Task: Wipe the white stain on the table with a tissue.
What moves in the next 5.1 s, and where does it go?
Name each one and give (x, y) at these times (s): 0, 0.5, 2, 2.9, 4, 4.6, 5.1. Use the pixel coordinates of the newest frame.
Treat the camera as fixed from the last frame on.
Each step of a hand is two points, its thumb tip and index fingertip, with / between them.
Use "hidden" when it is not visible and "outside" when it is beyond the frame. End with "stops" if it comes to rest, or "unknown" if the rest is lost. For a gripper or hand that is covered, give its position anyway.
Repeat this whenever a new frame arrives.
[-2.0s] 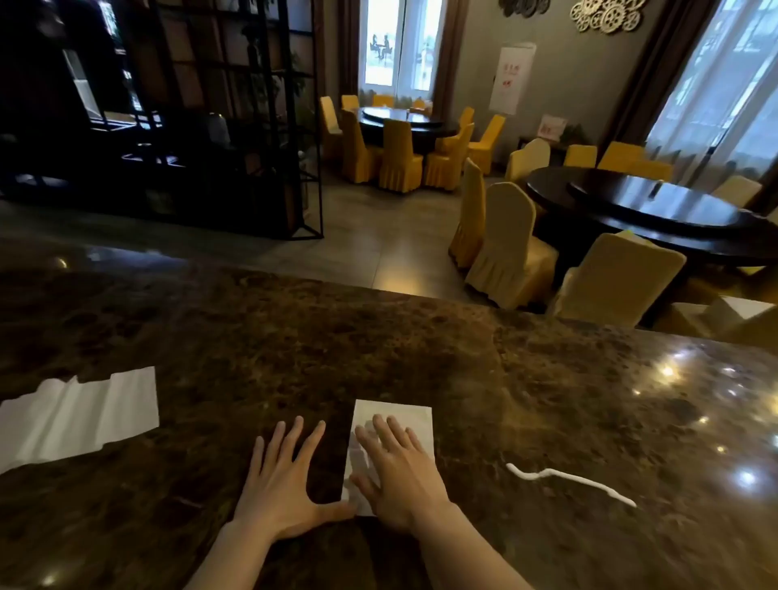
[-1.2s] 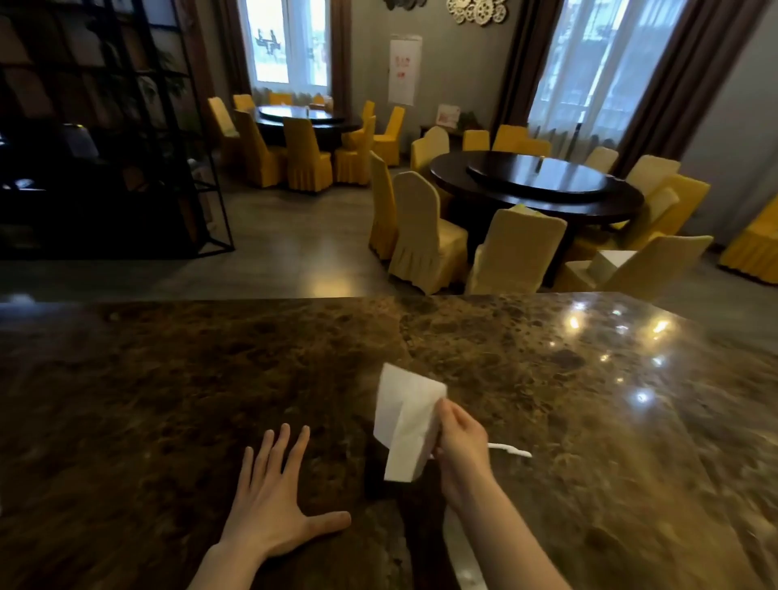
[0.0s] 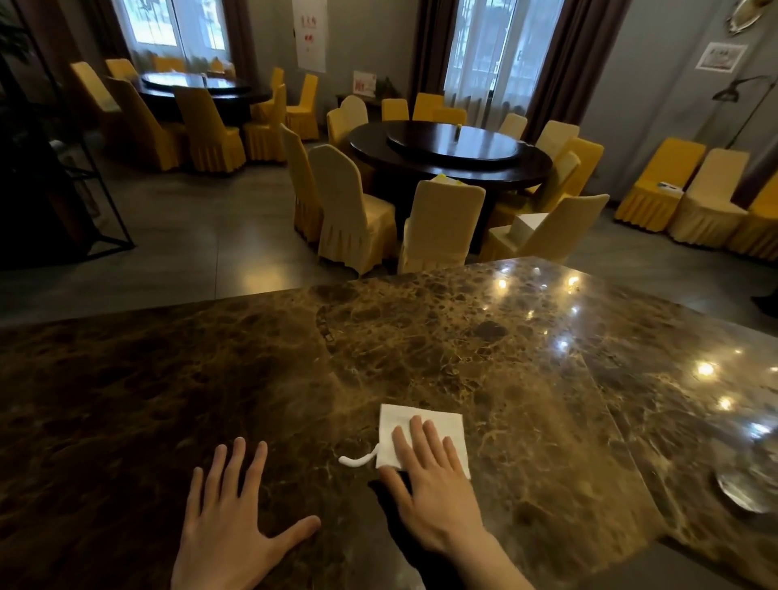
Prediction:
white paper tissue: (422, 440) (390, 449) (410, 446) (462, 430) (397, 448) (377, 458) (379, 455)
right hand: (386, 466)/(403, 422) (349, 485)/(365, 433) (377, 475)/(385, 430) (426, 440)/(441, 409) (368, 480)/(372, 434) (343, 503)/(352, 448) (335, 492)/(353, 440)

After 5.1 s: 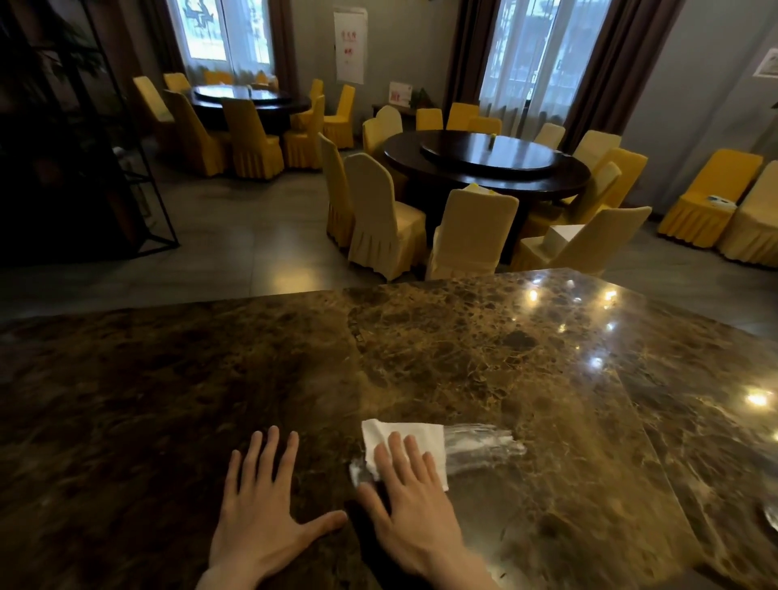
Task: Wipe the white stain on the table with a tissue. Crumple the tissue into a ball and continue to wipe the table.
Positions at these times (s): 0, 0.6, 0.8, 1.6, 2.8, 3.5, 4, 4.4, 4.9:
white paper tissue: (405, 453) (395, 463) (412, 462) (355, 463) (395, 474) (449, 433) (455, 437) (513, 419) (449, 436)
right hand: (361, 484)/(380, 437) (364, 500)/(368, 453) (413, 493)/(397, 469) (360, 485)/(345, 444) (398, 482)/(384, 468) (435, 446)/(423, 437) (453, 457)/(436, 447) (516, 419)/(518, 412) (447, 470)/(436, 439)

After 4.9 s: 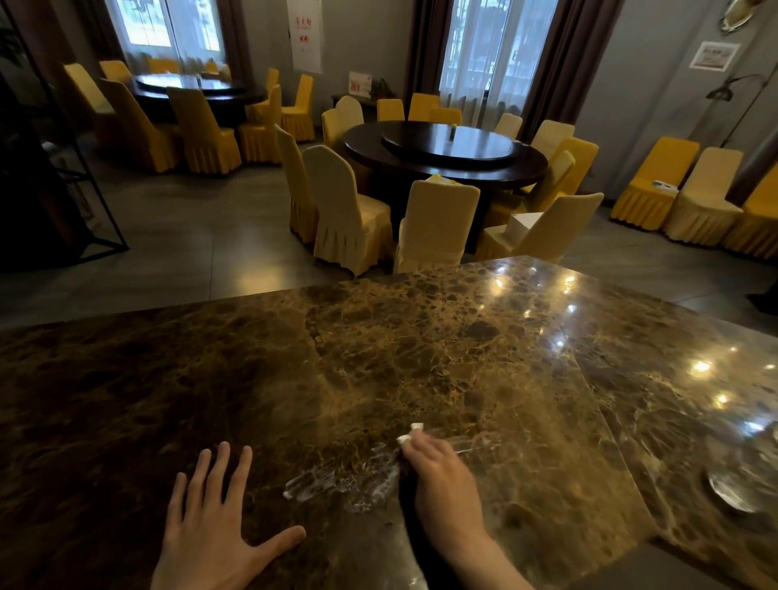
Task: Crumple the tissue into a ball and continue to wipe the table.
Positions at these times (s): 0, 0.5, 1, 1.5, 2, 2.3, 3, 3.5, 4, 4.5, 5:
white paper tissue: (411, 435) (432, 433) (503, 423) (427, 456) (408, 457) (490, 429) (463, 438) (416, 429) (402, 431) (316, 468) (301, 470)
left hand: (306, 525)/(240, 440) (305, 526)/(240, 441) (305, 524)/(239, 440) (306, 524)/(241, 440) (306, 525)/(240, 440) (305, 525)/(240, 441) (303, 526)/(239, 440) (301, 532)/(236, 442) (275, 550)/(207, 454) stops
right hand: (409, 471)/(398, 440) (435, 455)/(427, 449) (510, 422)/(504, 417) (440, 465)/(422, 449) (412, 467)/(401, 458) (494, 428)/(490, 421) (468, 441)/(458, 436) (421, 428)/(414, 418) (407, 437)/(395, 418) (322, 464)/(311, 465) (303, 484)/(288, 480)

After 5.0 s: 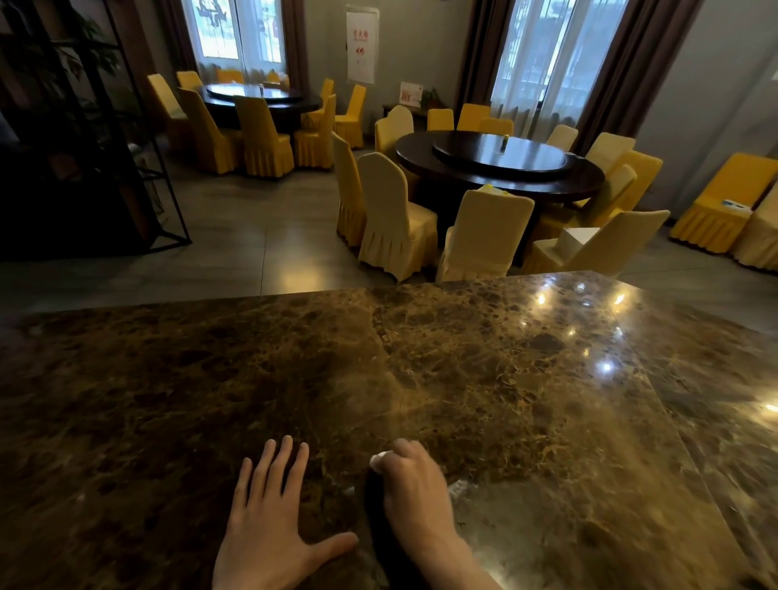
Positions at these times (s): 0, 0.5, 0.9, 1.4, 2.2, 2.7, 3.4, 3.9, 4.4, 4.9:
white paper tissue: (379, 461) (451, 439) (337, 480) (421, 445) (497, 435) (498, 442) (494, 431) (413, 489) (492, 465) (476, 463)
right hand: (381, 475)/(367, 468) (459, 449)/(444, 440) (337, 482)/(328, 482) (419, 444)/(411, 448) (503, 445)/(495, 435) (504, 454)/(493, 444) (503, 444)/(490, 435) (413, 491)/(406, 483) (503, 472)/(489, 462) (484, 473)/(468, 468)

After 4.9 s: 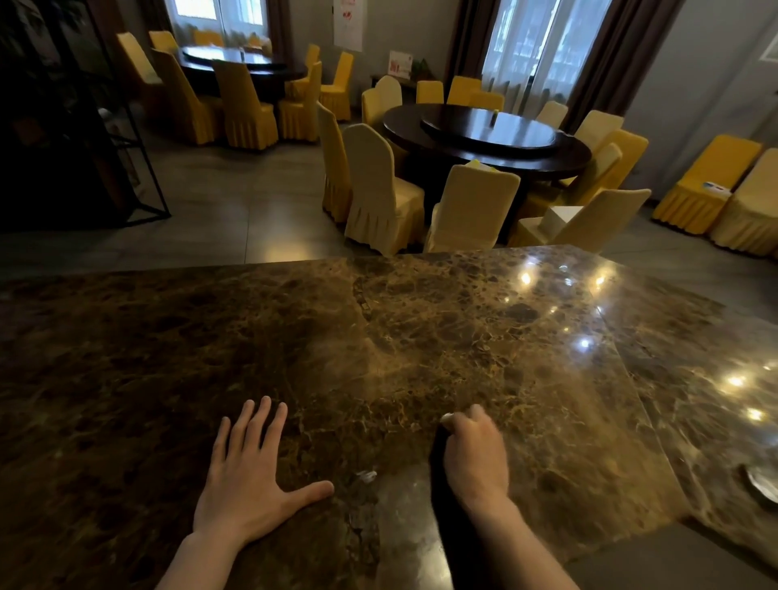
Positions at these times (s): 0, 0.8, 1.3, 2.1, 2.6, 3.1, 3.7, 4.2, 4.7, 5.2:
white paper tissue: (447, 420) (434, 438) (370, 448) (423, 427) (413, 438) (352, 443) (391, 410) (325, 428) (425, 397) (523, 403)
right hand: (454, 429)/(440, 424) (440, 439)/(437, 443) (373, 454)/(365, 451) (424, 438)/(420, 440) (414, 449)/(411, 450) (359, 447)/(348, 444) (392, 417)/(390, 424) (330, 445)/(319, 440) (420, 414)/(414, 422) (532, 415)/(527, 421)

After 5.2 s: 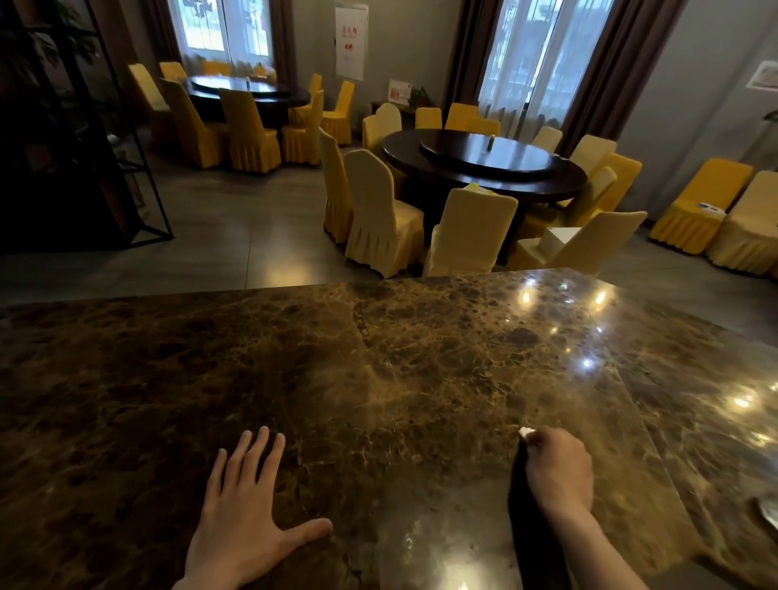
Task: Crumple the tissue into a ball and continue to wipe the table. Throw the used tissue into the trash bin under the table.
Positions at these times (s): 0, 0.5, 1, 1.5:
white paper tissue: (526, 433) (401, 500) outside outside
left hand: (330, 518)/(274, 424) (329, 520)/(276, 429) (355, 540)/(304, 458) (359, 543)/(306, 463)
right hand: (536, 446)/(530, 451) (408, 512)/(396, 517) outside outside

